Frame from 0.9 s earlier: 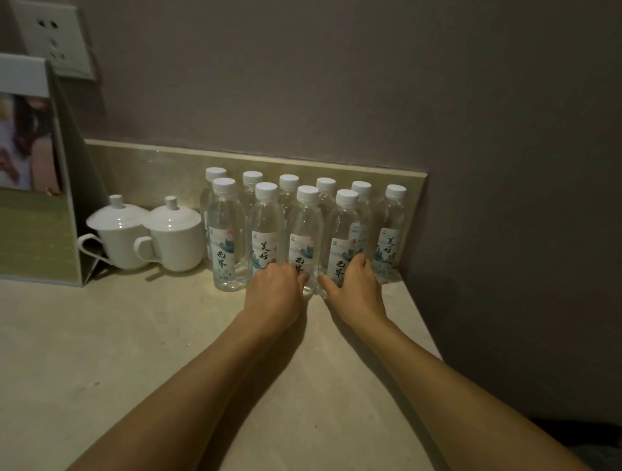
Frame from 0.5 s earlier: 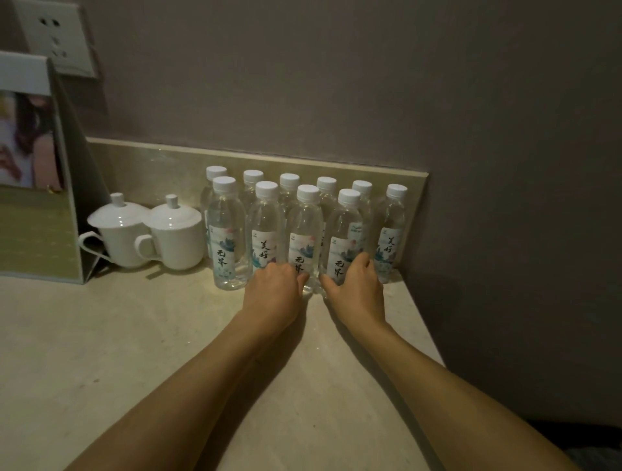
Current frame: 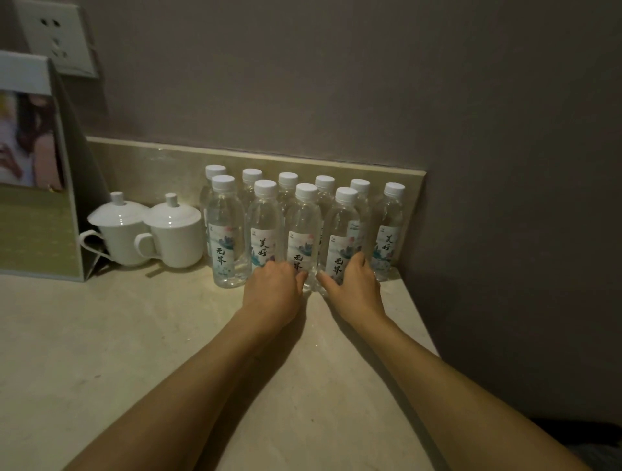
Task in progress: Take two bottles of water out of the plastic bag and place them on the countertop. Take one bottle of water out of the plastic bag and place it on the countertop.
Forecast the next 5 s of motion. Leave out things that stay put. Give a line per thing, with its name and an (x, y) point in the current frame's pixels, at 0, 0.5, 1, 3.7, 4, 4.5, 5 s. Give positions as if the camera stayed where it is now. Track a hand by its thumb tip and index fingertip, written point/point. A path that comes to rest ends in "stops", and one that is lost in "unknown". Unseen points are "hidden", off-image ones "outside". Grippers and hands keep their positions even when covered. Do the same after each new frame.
clear plastic bag of bottles: (593, 457) (593, 457) (593, 457) outside outside outside outside
left hand: (308, 265)/(293, 281) (305, 276)/(291, 279) (323, 295)/(311, 305) unknown
right hand: (319, 270)/(354, 252) (318, 277)/(351, 257) (348, 291)/(354, 290) outside outside outside outside

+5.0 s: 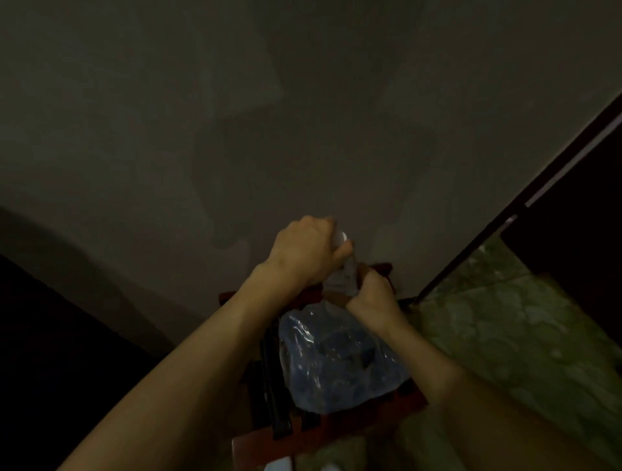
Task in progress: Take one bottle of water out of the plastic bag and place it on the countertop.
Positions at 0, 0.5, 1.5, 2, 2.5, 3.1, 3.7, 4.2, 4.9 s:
clear water bottle with white cap: (339, 267) (253, 265) hidden hidden outside outside outside outside outside
left hand: (352, 238)/(328, 238) (307, 248)/(244, 230) unknown
right hand: (323, 291)/(336, 278) (227, 290)/(273, 248) unknown

